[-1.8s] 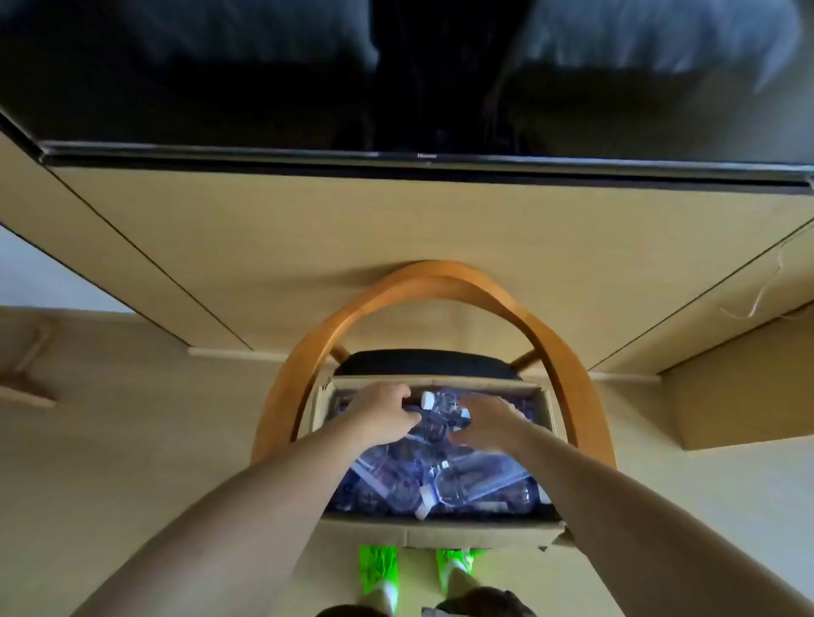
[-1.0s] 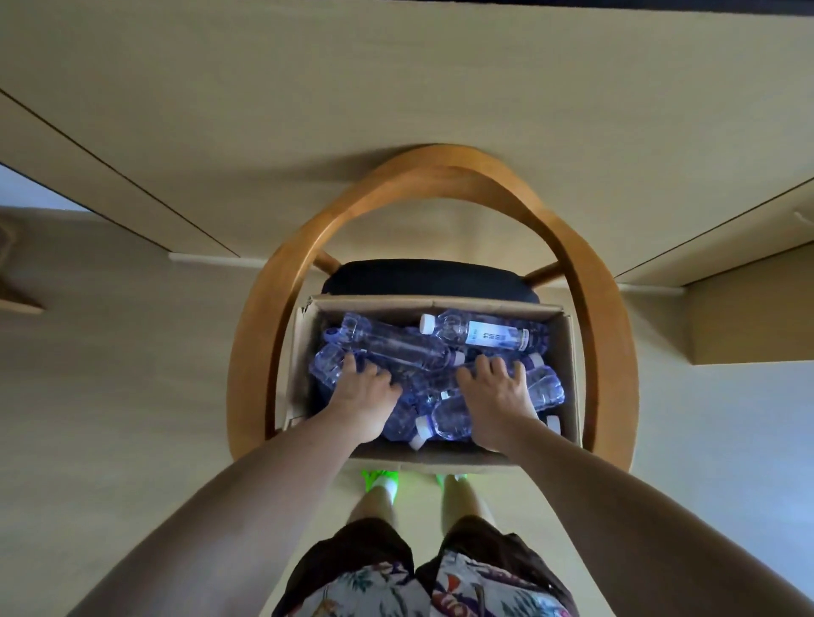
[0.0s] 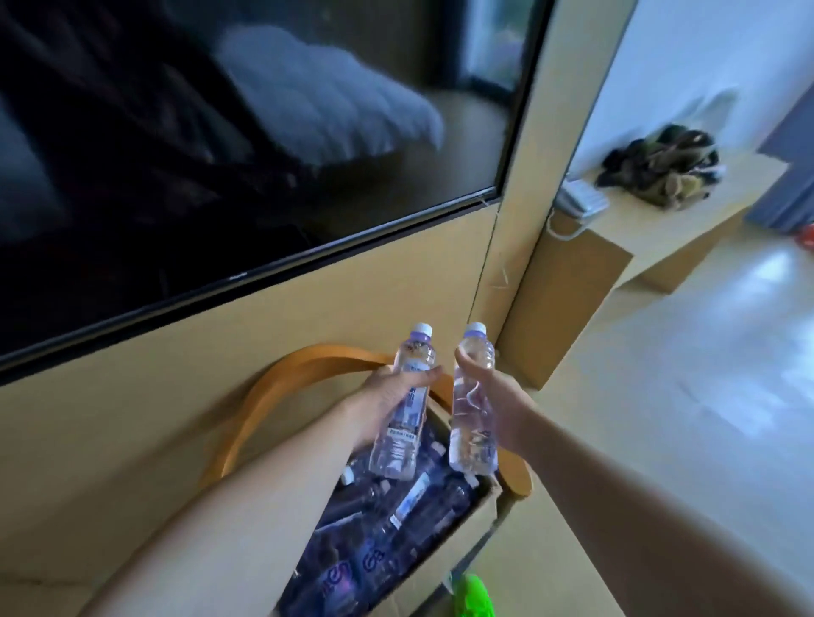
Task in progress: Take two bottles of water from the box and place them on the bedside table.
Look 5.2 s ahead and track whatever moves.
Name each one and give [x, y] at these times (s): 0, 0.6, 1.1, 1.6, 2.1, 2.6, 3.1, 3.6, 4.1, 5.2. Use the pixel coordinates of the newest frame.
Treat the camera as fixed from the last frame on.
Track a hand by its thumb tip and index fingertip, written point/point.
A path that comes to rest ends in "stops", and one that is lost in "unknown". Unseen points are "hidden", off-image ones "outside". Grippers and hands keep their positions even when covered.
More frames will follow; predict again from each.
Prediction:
clear water bottle with white cap: [404, 405] outside hidden hidden hidden hidden hidden hidden hidden hidden
clear water bottle with white cap: [473, 402] outside hidden hidden hidden hidden hidden hidden hidden hidden
left hand: [453, 377]/[428, 384] outside unknown
right hand: [450, 357]/[453, 377] outside unknown

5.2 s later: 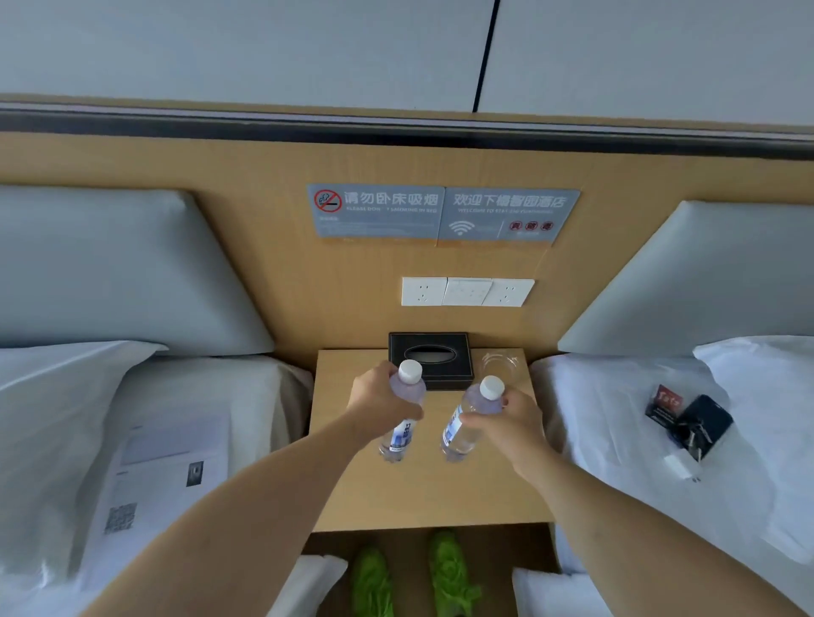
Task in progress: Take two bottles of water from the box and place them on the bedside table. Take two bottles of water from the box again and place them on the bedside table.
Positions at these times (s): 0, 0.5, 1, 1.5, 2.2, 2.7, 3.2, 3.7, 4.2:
clear water bottle with white cap: [401, 413] [403, 401] [415, 393] [416, 381] stops
clear water bottle with white cap: [471, 420] [453, 400] [443, 387] [442, 379] stops
left hand: [422, 415]/[403, 381] [413, 414]/[404, 386] [412, 409]/[417, 381] [409, 396]/[413, 367] [414, 398]/[409, 364] [406, 367]/[409, 327] [413, 386]/[425, 377] [414, 384]/[421, 372] [433, 337]/[428, 303]
right hand: [458, 416]/[477, 395] [449, 412]/[448, 386] [436, 403]/[435, 377] [434, 393]/[439, 366] [432, 397]/[439, 363] [454, 376]/[452, 335] [442, 392]/[442, 364] [445, 383]/[442, 364] [461, 349]/[462, 326]

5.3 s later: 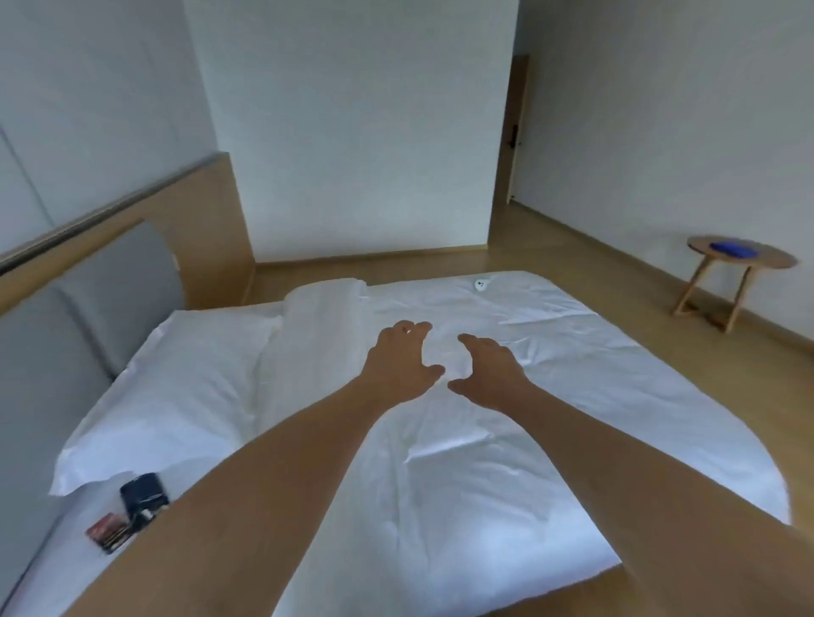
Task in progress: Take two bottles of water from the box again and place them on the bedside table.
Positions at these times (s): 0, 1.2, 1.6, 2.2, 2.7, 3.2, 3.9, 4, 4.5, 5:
left hand: [443, 366]/[426, 322] outside outside outside outside outside outside outside outside outside
right hand: [448, 382]/[463, 332] outside outside outside outside outside outside outside outside outside

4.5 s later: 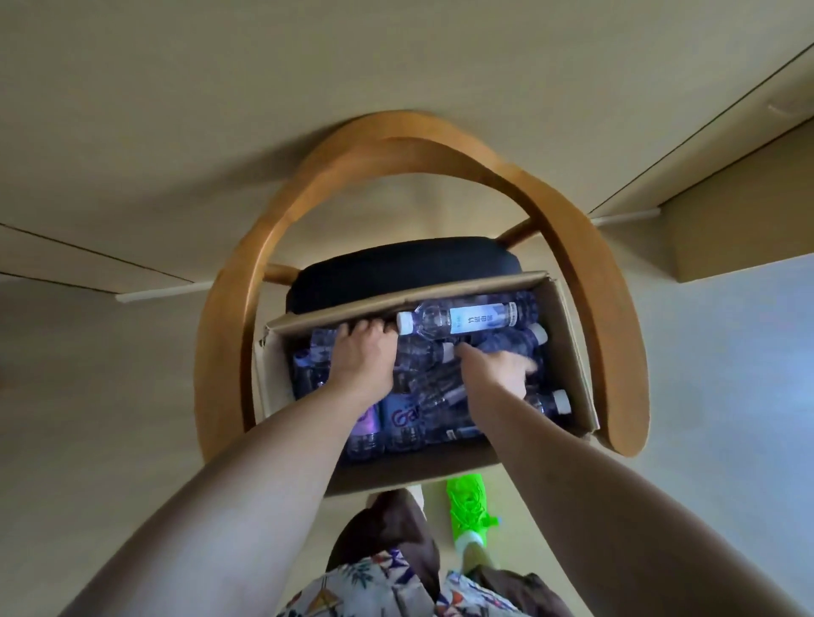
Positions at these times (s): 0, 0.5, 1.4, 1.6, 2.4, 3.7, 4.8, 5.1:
clear water bottle with white cap: [382, 350] [390, 384] outside outside hidden hidden hidden hidden
clear water bottle with white cap: [481, 365] [473, 387] outside outside hidden hidden hidden hidden
left hand: [379, 370]/[388, 336] [391, 412]/[381, 390] outside outside unknown
right hand: [457, 344]/[508, 364] [456, 367]/[496, 367] outside outside unknown

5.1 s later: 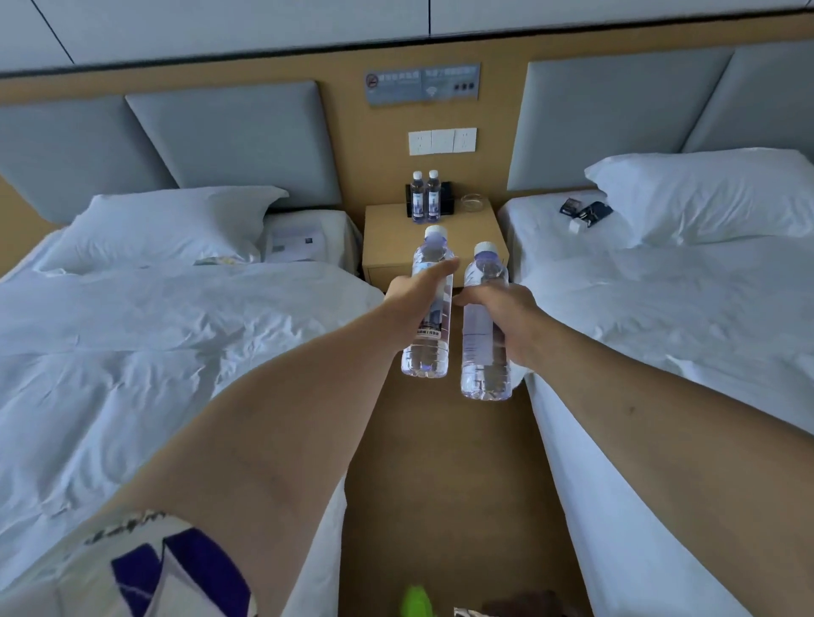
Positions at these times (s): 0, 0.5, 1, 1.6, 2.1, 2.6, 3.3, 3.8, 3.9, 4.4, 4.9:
clear water bottle with white cap: [430, 304] [446, 202] [440, 163] [416, 143] [423, 158] [426, 178] [423, 203] [422, 203] [422, 202] [425, 195] [427, 192]
clear water bottle with white cap: [486, 323] [495, 203] [480, 158] [451, 138] [449, 144] [448, 166] [447, 181] [444, 175] [444, 174] [442, 164] [442, 164]
left hand: [458, 261]/[441, 295] [470, 160]/[450, 193] [455, 124]/[444, 156] [427, 108]/[420, 134] [430, 131]/[431, 151] [434, 153]/[428, 165] [431, 194]/[420, 195] stops
right hand: [452, 299]/[463, 296] [469, 186]/[480, 190] [464, 121]/[465, 149] [442, 108]/[445, 132] [436, 128]/[441, 140] [440, 158]/[449, 165] [447, 175]/[452, 181] [442, 172]/[446, 174] [441, 168]/[446, 176] [431, 164]/[437, 173] [426, 180]/[427, 180]

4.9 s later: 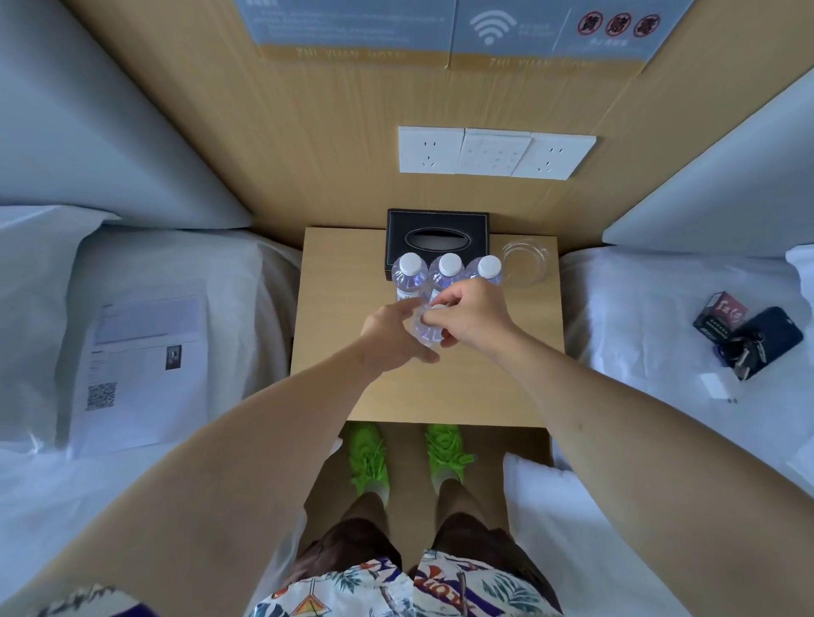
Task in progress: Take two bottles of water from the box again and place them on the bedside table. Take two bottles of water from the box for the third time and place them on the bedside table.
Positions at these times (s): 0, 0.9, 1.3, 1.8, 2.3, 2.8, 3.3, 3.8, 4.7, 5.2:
clear water bottle with white cap: [427, 326] [426, 308] [427, 312] [427, 312] hidden hidden hidden hidden hidden hidden
left hand: [438, 358]/[421, 301] [379, 346]/[364, 314] [389, 295]/[374, 262] [483, 216]/[489, 162] outside unknown
right hand: [428, 320]/[430, 317] [419, 292]/[429, 295] [450, 246]/[454, 255] [556, 231]/[565, 220] outside unknown

